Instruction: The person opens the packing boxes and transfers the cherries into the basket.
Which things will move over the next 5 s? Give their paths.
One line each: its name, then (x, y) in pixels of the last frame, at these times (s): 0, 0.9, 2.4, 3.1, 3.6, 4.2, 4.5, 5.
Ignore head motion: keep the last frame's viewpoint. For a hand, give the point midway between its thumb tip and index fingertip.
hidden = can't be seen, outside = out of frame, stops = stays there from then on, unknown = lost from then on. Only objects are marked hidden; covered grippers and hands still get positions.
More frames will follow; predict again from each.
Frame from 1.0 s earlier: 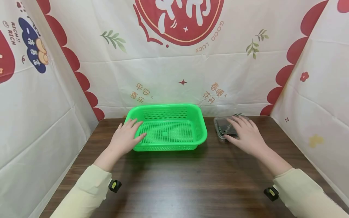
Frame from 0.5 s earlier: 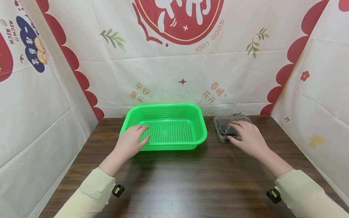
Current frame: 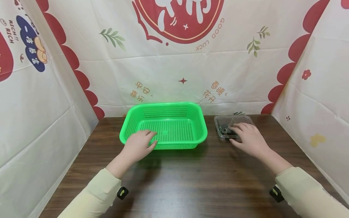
green plastic basket: (164, 125) (164, 125) (153, 126) (143, 125) stops
clear plastic clamshell box of cherries: (234, 127) (234, 127) (234, 127) (234, 127) (234, 126) (231, 129) (229, 130) (226, 133)
left hand: (162, 138) (164, 144) (150, 146) (141, 145) (143, 143) (162, 139) (175, 137) (194, 141)
right hand: (236, 134) (235, 134) (236, 134) (235, 133) (234, 133) (231, 136) (230, 138) (227, 142)

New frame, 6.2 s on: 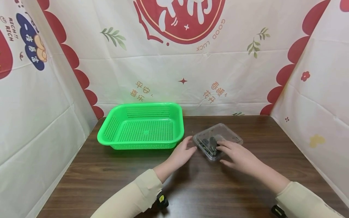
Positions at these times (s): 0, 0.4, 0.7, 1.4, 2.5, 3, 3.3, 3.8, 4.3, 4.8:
clear plastic clamshell box of cherries: (218, 140) (215, 143) (214, 144) (211, 145) (208, 145) (207, 145) (206, 145) (207, 146) (211, 147) (214, 146)
left hand: (200, 141) (197, 143) (196, 145) (196, 148) (199, 155) (201, 157) (201, 158) (203, 159) (208, 160) (209, 161)
right hand: (224, 155) (223, 158) (223, 158) (223, 159) (226, 157) (227, 156) (226, 156) (218, 153) (211, 155) (211, 164)

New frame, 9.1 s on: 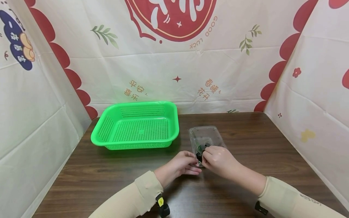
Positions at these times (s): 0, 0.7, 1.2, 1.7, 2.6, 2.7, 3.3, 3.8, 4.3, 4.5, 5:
clear plastic clamshell box of cherries: (208, 145) (209, 148) (209, 149) (211, 150) stops
left hand: (203, 159) (201, 152) (198, 142) (200, 139) stops
right hand: (211, 157) (211, 164) (211, 165) (212, 167) (210, 167) (210, 164) (212, 143) (207, 135) (201, 132) stops

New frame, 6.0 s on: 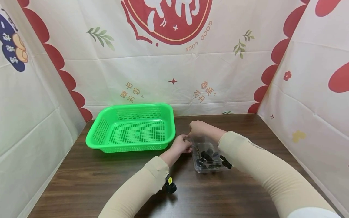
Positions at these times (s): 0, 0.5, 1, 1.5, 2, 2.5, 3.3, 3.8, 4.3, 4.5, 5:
right hand: (195, 135) (196, 135) (196, 136) (195, 136) (194, 137) (194, 136) (195, 136) (193, 128) (193, 123) (195, 124) (201, 128)

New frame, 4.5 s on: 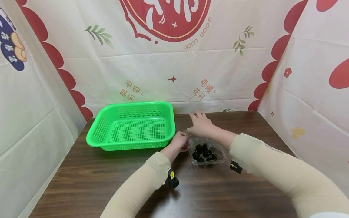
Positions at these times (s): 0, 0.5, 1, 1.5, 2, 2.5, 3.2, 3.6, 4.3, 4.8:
clear plastic clamshell box of cherries: (206, 148) (204, 147) (206, 148) (209, 147) (210, 145) (204, 141) (199, 138) stops
left hand: (193, 137) (192, 135) (192, 137) (196, 142) (197, 144) (194, 140) (185, 143) stops
right hand: (194, 121) (200, 126) (208, 126) (215, 123) (225, 119) (231, 115) (238, 118) (241, 122) (238, 133) (236, 133)

